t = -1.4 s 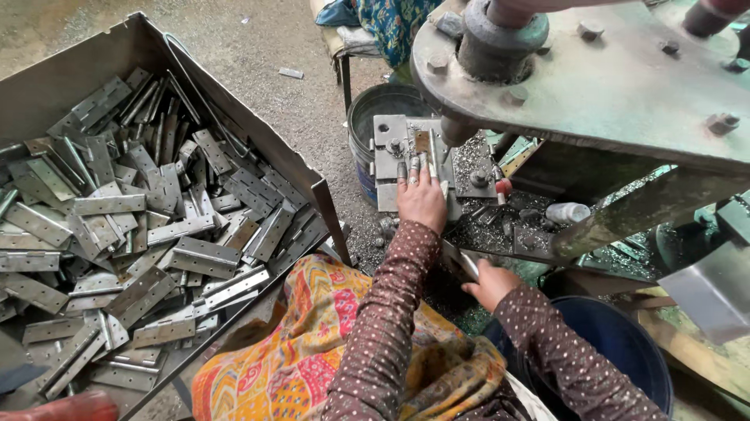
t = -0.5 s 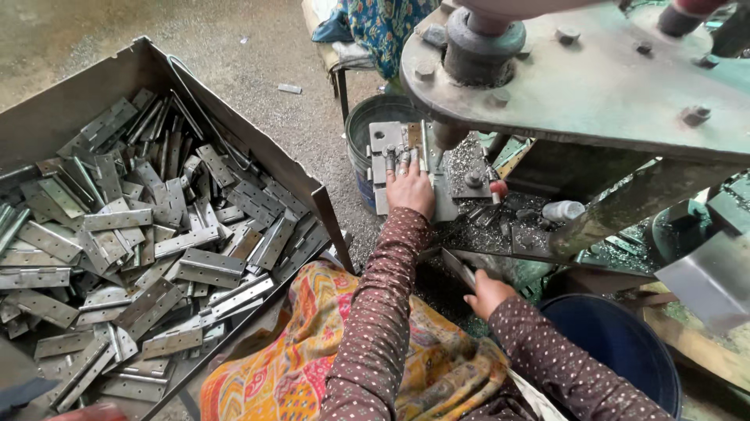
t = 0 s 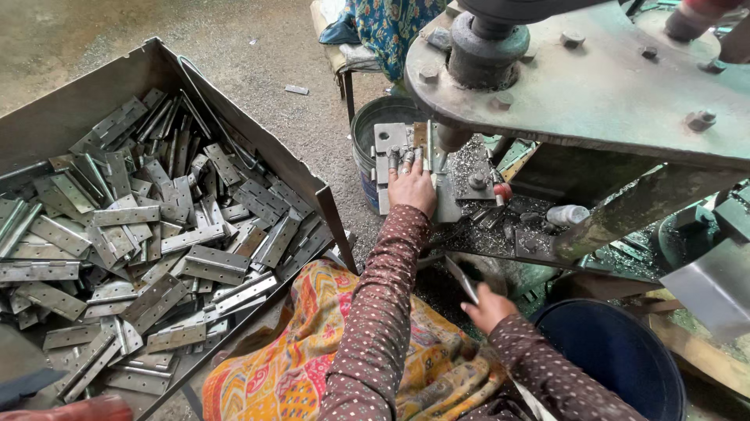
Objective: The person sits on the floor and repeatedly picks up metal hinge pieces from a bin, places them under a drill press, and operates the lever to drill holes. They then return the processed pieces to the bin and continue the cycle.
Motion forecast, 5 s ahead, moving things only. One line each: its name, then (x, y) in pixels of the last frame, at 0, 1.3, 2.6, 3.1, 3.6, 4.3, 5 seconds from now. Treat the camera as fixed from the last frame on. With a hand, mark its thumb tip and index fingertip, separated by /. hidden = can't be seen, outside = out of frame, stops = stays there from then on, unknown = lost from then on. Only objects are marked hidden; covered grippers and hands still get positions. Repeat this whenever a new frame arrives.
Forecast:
drill press feed lever: (463, 281) (474, 270) (464, 270) (462, 273) (463, 269) (470, 274) (477, 275)
rust-stained steel hinge: (428, 143) (439, 197) (428, 172) (430, 170) (428, 147) (421, 140) hidden
left hand: (426, 178)/(423, 176) (441, 218)/(427, 199) (429, 206)/(425, 194) (433, 198)/(427, 185) (428, 191)/(424, 175) (428, 182)/(423, 171) (267, 249)/(260, 240)
right hand: (464, 300)/(478, 288) (483, 254)/(510, 229) (465, 300)/(482, 288) (464, 302)/(484, 285) (465, 300)/(485, 283) (467, 301)/(490, 282) (471, 296)/(492, 277)

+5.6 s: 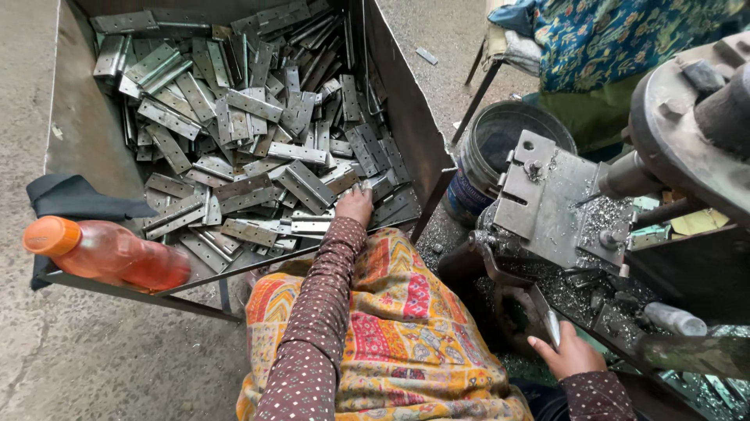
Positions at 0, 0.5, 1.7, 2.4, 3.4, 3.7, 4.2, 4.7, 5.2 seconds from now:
drill press feed lever: (550, 322) (550, 322) (548, 308) (535, 317) (533, 308) (531, 310) (530, 318) stops
steel hinge: (375, 187) (367, 190) (590, 215) (581, 216) (575, 200) (581, 201) (580, 206) (586, 194) (594, 178)
left hand: (364, 197)/(365, 183) (371, 197)/(371, 184) (584, 243)/(567, 209) (565, 239)/(562, 218) (562, 221)/(558, 207) (562, 227)/(561, 210) (565, 232)/(564, 212) (567, 228)/(561, 211) (566, 210)/(559, 204)
right hand: (534, 337)/(562, 334) (534, 339)/(561, 335) (534, 335)/(563, 329) (524, 340)/(548, 338) (526, 332)/(549, 332) (520, 333)/(544, 329) (517, 342)/(543, 333) stops

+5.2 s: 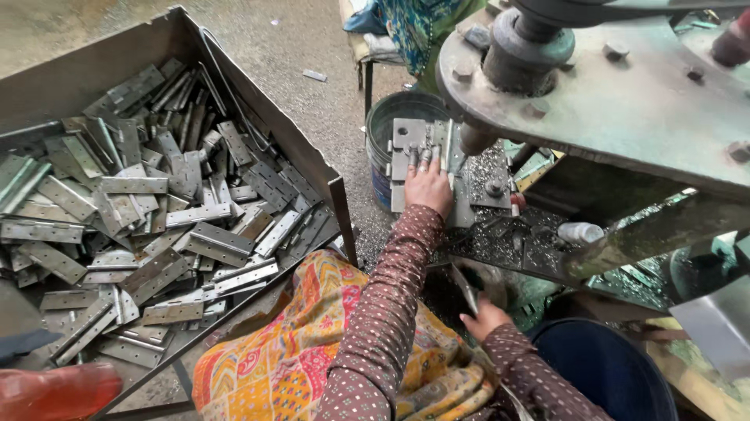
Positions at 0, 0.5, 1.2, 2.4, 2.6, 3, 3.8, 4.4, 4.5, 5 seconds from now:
drill press feed lever: (465, 289) (480, 283) (476, 276) (470, 276) (466, 276) (469, 276) (466, 282) (492, 282) (490, 279) (483, 284)
steel hinge: (448, 146) (455, 215) (430, 176) (450, 184) (447, 168) (449, 166) (448, 139) hidden hidden hidden
left hand: (441, 182)/(437, 178) (450, 243)/(450, 232) (414, 190)/(409, 168) (447, 207)/(443, 185) (448, 192)/(444, 187) (447, 194)/(444, 184) (444, 184)/(441, 181) (417, 214)/(409, 190) (362, 220)/(350, 202) (217, 253)/(184, 261)
right hand: (459, 312)/(480, 293) (488, 275)/(504, 255) (487, 280)/(495, 267) (467, 301)/(490, 280) (468, 301)/(487, 288) (466, 305)/(485, 288) (464, 308)/(484, 289) (481, 301)/(500, 289) (478, 296)/(496, 277) (473, 304)/(489, 294)

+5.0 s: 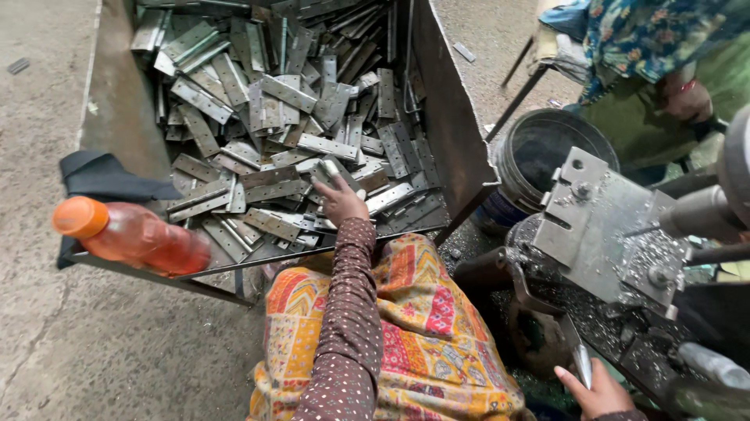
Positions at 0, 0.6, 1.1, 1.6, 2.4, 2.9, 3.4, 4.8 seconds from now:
drill press feed lever: (580, 359) (581, 349) (581, 348) (556, 351) (566, 337) (568, 339) (579, 351) (597, 355)
steel hinge: (335, 177) (517, 223) (611, 260) (619, 247) (624, 226) (632, 212) (633, 207) (614, 250)
left hand: (347, 185)/(317, 177) (515, 232)/(517, 206) (627, 310)/(618, 265) (625, 286)/(626, 251) (619, 259)/(619, 240) (610, 251)/(608, 241) (624, 249)/(618, 241) (618, 286)/(617, 259)
right hand: (559, 371)/(578, 370) (562, 364)/(590, 365) (562, 365)/(594, 366) (548, 367)/(571, 367) (549, 360)/(577, 356) (550, 361)/(578, 361) (569, 367)/(592, 367) (606, 363)/(653, 358)

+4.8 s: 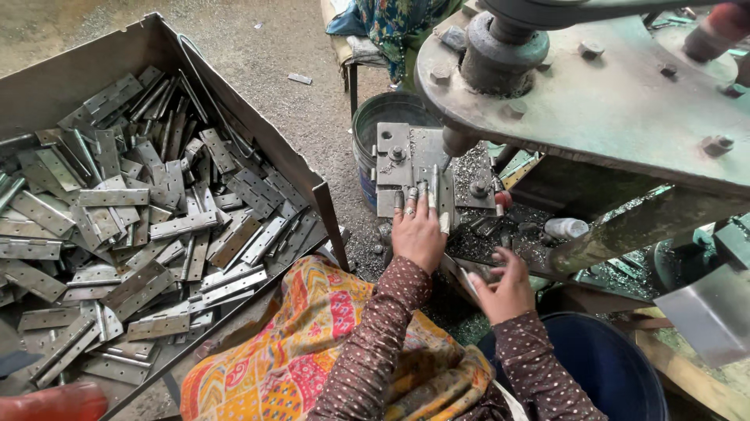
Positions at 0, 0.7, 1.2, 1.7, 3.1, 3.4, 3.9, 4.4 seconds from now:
drill press feed lever: (466, 278) (459, 290) (456, 290) (458, 289) (485, 284) (484, 285) (480, 288) (478, 288)
steel hinge: (435, 191) (434, 177) (432, 170) (436, 157) (436, 149) stops
tarnished brown steel hinge: (236, 242) (236, 242) (236, 242) (236, 242) (224, 242) (244, 245) (261, 242) (263, 238)
left hand: (439, 219)/(429, 199) (434, 202)/(429, 184) (432, 204)/(427, 196) (438, 188)/(432, 180) (258, 260)/(231, 240) (279, 252)/(264, 238) (259, 250)/(263, 240) (272, 246)/(271, 240)
right hand: (474, 280)/(501, 255) (454, 307)/(474, 301) (455, 310)/(474, 298) (457, 310)/(473, 294) (479, 305)/(496, 288) (476, 306)/(496, 291) (471, 308)/(493, 298) (468, 308)/(488, 295)

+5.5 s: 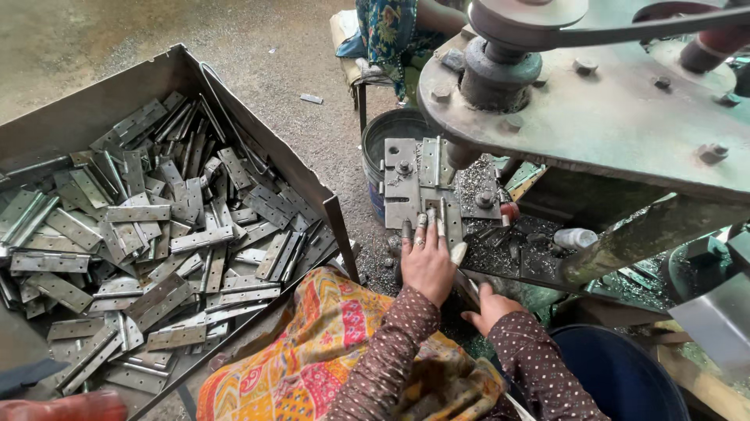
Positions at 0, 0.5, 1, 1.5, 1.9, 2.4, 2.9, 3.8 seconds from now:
drill press feed lever: (469, 287) (469, 285) (470, 276) (470, 286) (467, 297) (465, 304) (476, 294) (468, 282)
tarnished brown steel hinge: (442, 218) (441, 198) (438, 181) (439, 180) (441, 175) (434, 169) (463, 242) (442, 202)
left hand: (452, 243)/(437, 221) (440, 221)/(435, 207) (444, 202)/(435, 188) (440, 213)/(437, 198) (438, 211)/(435, 202) (434, 201)/(430, 198) (449, 245)/(450, 238) (443, 233)/(436, 216)
right hand: (469, 315)/(488, 297) (469, 315)/(489, 302) (468, 308)/(490, 294) (468, 315)/(490, 301) (466, 323)/(485, 307) (461, 326)/(480, 311) (485, 282)/(507, 263) (479, 291)/(496, 274)

